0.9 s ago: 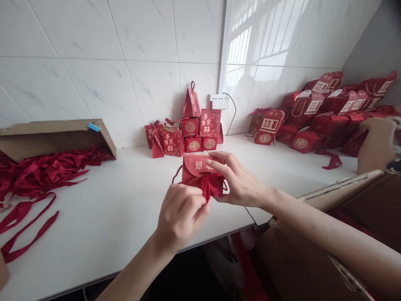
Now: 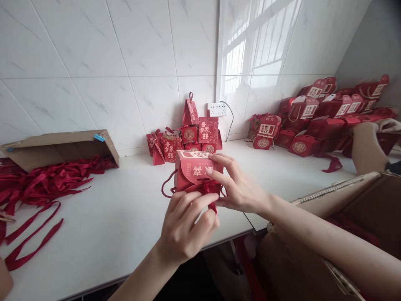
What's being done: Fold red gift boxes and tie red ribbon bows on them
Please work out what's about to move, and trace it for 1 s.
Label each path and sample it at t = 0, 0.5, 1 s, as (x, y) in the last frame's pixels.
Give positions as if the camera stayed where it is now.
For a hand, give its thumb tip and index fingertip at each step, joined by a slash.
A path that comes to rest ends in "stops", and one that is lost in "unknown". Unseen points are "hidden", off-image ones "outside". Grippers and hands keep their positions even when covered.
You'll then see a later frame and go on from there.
red gift box with ribbon bow: (197, 175) (262, 175) outside
left hand: (209, 208)/(213, 217) (233, 210)/(238, 214) (332, 252)/(337, 250)
right hand: (209, 195)/(203, 173) (286, 166)/(265, 177) outside

